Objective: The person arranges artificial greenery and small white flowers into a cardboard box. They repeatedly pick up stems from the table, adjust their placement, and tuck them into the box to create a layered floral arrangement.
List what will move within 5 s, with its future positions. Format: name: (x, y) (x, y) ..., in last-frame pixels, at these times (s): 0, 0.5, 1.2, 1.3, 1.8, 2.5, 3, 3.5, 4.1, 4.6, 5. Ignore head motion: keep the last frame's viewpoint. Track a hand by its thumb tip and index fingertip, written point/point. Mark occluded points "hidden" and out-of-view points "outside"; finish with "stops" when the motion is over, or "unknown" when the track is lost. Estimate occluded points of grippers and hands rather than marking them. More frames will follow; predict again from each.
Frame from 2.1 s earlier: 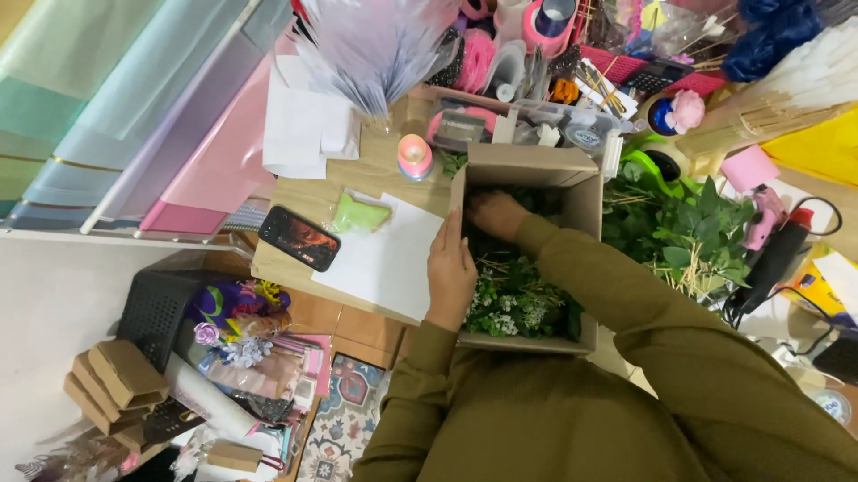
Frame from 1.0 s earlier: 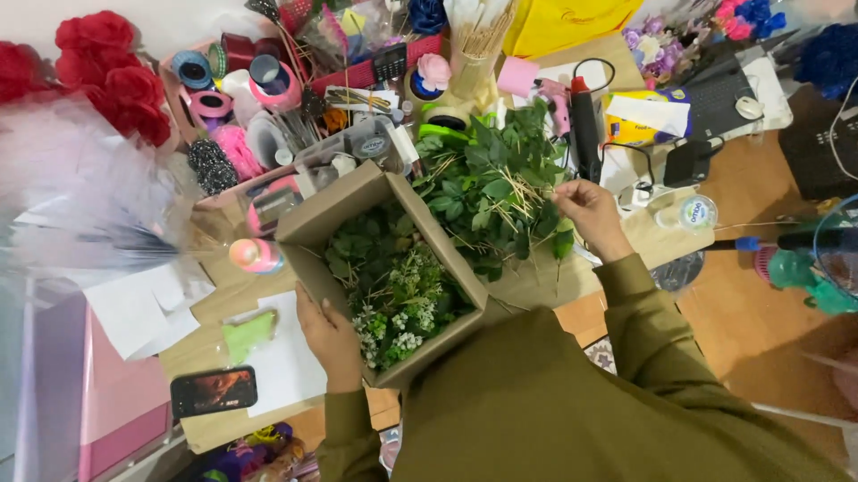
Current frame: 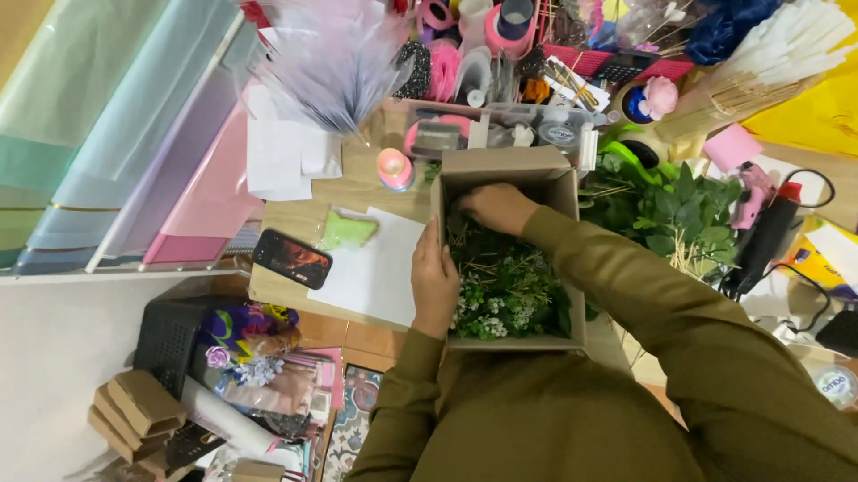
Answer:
green leaf sprig on a wooden pick: hidden hidden (683, 238) (723, 247) hidden hidden hidden hidden hidden hidden hidden
green leaf sprig on a wooden pick: hidden hidden hidden hidden hidden hidden (476, 210) (604, 283) (677, 264) hidden hidden
left hand: (443, 248)/(432, 216) (442, 247)/(433, 216) (451, 247)/(440, 217) (451, 247)/(440, 217) (452, 249)/(439, 220) (441, 251)/(427, 218) (451, 250)/(433, 215) (620, 294)/(622, 287) (636, 345)/(623, 286) (454, 233)/(438, 202) (442, 235)/(429, 206)
right hand: (472, 212)/(464, 209) (476, 212)/(477, 217) (686, 267)/(697, 255) (724, 280)/(734, 264) (729, 261)/(730, 232) (439, 202)/(442, 196) (503, 191)/(497, 190) (608, 294)/(618, 287) (668, 309)/(669, 303) (709, 240)/(718, 221) (477, 231)/(474, 230)

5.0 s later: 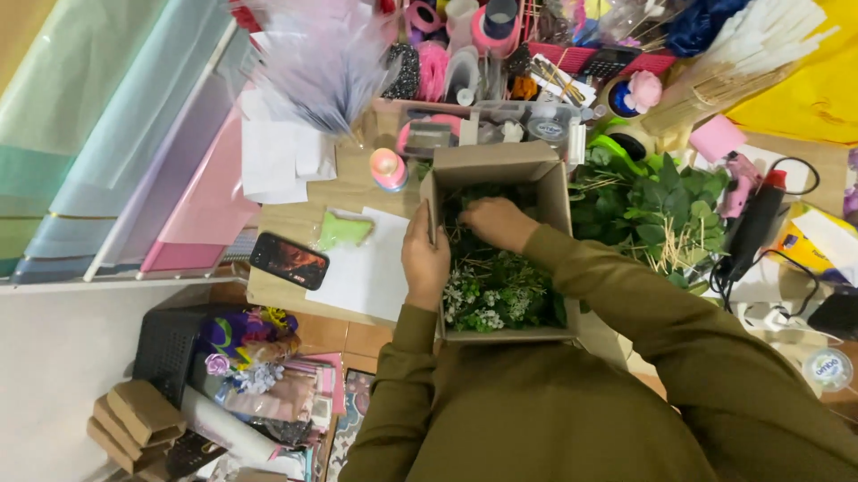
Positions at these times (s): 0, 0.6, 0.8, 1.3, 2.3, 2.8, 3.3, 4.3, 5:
light green lobed leaf on a pick: hidden hidden hidden (536, 239) (711, 213) (677, 209) (756, 222) hidden hidden
dark green leaf sprig on a pick: hidden hidden hidden (534, 205) (587, 221) (665, 228) (740, 229) hidden hidden
left hand: (435, 227)/(422, 199) (435, 228)/(421, 201) (433, 227)/(420, 200) (441, 224)/(425, 197) (586, 228)/(579, 229) (647, 247)/(636, 251) (643, 285)/(640, 273) (440, 228)/(429, 190) (440, 228)/(430, 188)
right hand: (470, 224)/(467, 222) (459, 220)/(459, 221) (459, 223)/(461, 219) (542, 200)/(531, 195) (705, 284)/(721, 266) (671, 255)/(681, 238) (743, 257)/(756, 247) (489, 223)/(481, 217) (460, 223)/(459, 225)

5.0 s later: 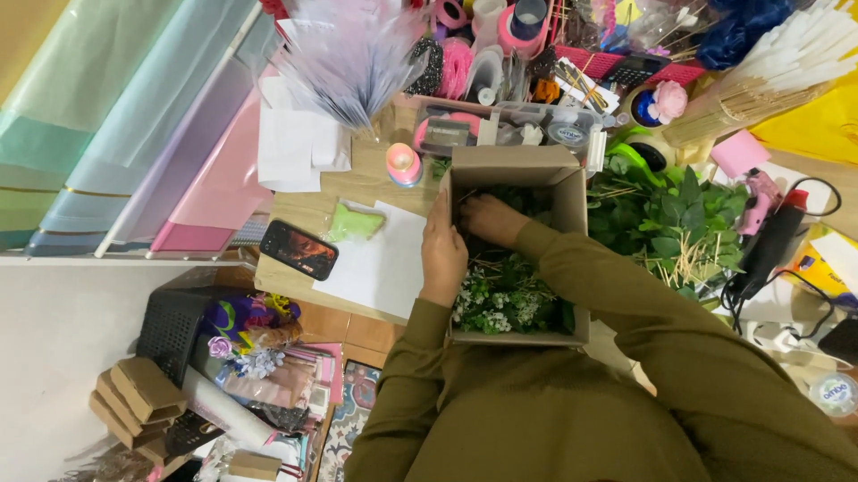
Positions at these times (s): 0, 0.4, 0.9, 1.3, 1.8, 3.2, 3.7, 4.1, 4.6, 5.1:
light green lobed leaf on a pick: hidden (512, 194) (732, 217) (698, 221) hidden hidden hidden hidden hidden hidden
small pale stick: hidden hidden hidden hidden hidden (590, 253) (855, 335) (805, 241) hidden hidden
left hand: (450, 227)/(442, 187) (453, 227)/(445, 185) (461, 226)/(452, 185) (463, 228)/(452, 188) (451, 228)/(441, 190) (455, 229)/(448, 186) (465, 225)/(453, 187) (475, 234)/(467, 191) (474, 233)/(460, 192) (461, 226)/(450, 189)
right hand: (469, 223)/(468, 225) (540, 210)/(540, 204) (728, 251)/(733, 241) (698, 251)/(699, 245) (650, 202)/(645, 195) (588, 265)/(580, 266) (857, 337)/outside (796, 248)/(807, 243) (755, 215)/(754, 210) (703, 222)/(715, 214)

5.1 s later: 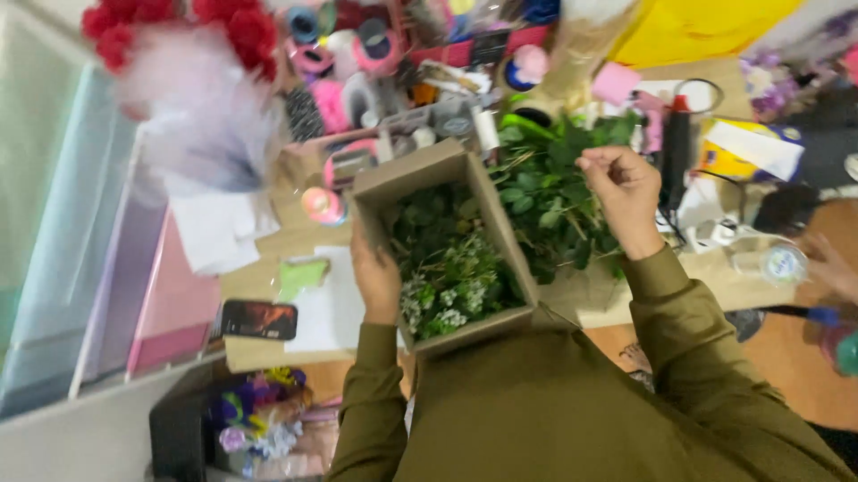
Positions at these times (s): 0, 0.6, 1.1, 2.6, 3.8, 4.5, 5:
right hand: (582, 163)/(588, 152) (406, 245)/(413, 247) (393, 246)/(407, 237) (625, 187)/(638, 173) (388, 245)/(395, 239) (403, 231)/(400, 225) (420, 210)/(416, 209)

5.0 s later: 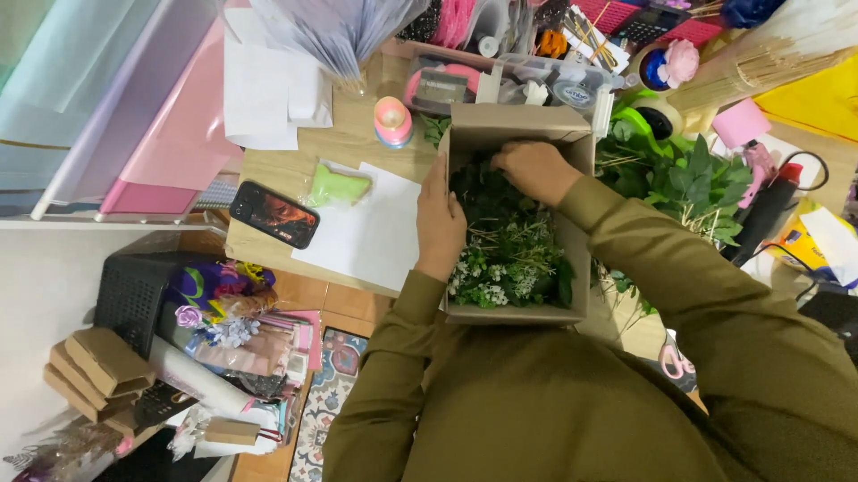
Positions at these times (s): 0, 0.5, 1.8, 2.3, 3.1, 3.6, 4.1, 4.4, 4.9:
green leaf sprig on a wooden pick: hidden hidden (633, 257) (713, 202) hidden hidden hidden hidden hidden
peach rosebud sprig: hidden hidden hidden hidden hidden hidden hidden (520, 180) (542, 203)
left hand: (448, 194)/(440, 151) (448, 196)/(440, 153) (647, 291)/(644, 267) (483, 185)/(478, 140) (451, 185)/(447, 131) (448, 184)/(441, 130) (447, 184)/(442, 132) (450, 185)/(446, 132) (454, 178)/(455, 147)
right hand: (505, 169)/(499, 165) (502, 176)/(514, 181) (638, 270)/(643, 262) (719, 222)/(720, 219) (544, 178)/(540, 174) (492, 202)/(497, 201) (497, 200)/(502, 195) (539, 161)/(539, 152) (592, 171)/(592, 168)

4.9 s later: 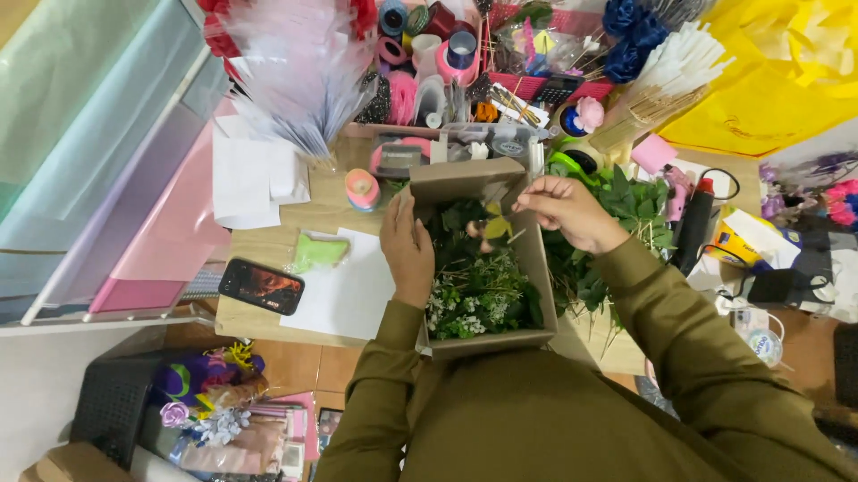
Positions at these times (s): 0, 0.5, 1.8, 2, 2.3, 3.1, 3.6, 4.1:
peach rosebud sprig: (489, 230) (510, 232) (617, 157) (647, 10) outside outside outside (500, 2)
left hand: (414, 222)/(410, 196) (515, 240)/(499, 250) (535, 213)/(527, 179) (443, 230)/(414, 199) (420, 244)/(406, 215) (421, 251)/(406, 225) (420, 246)/(406, 221) (423, 230)/(409, 200)
right hand: (522, 198)/(522, 196) (542, 224)/(536, 221) (615, 175)/(614, 168) (633, 47)/(639, 30) outside outside outside (549, 31)/(537, 15)

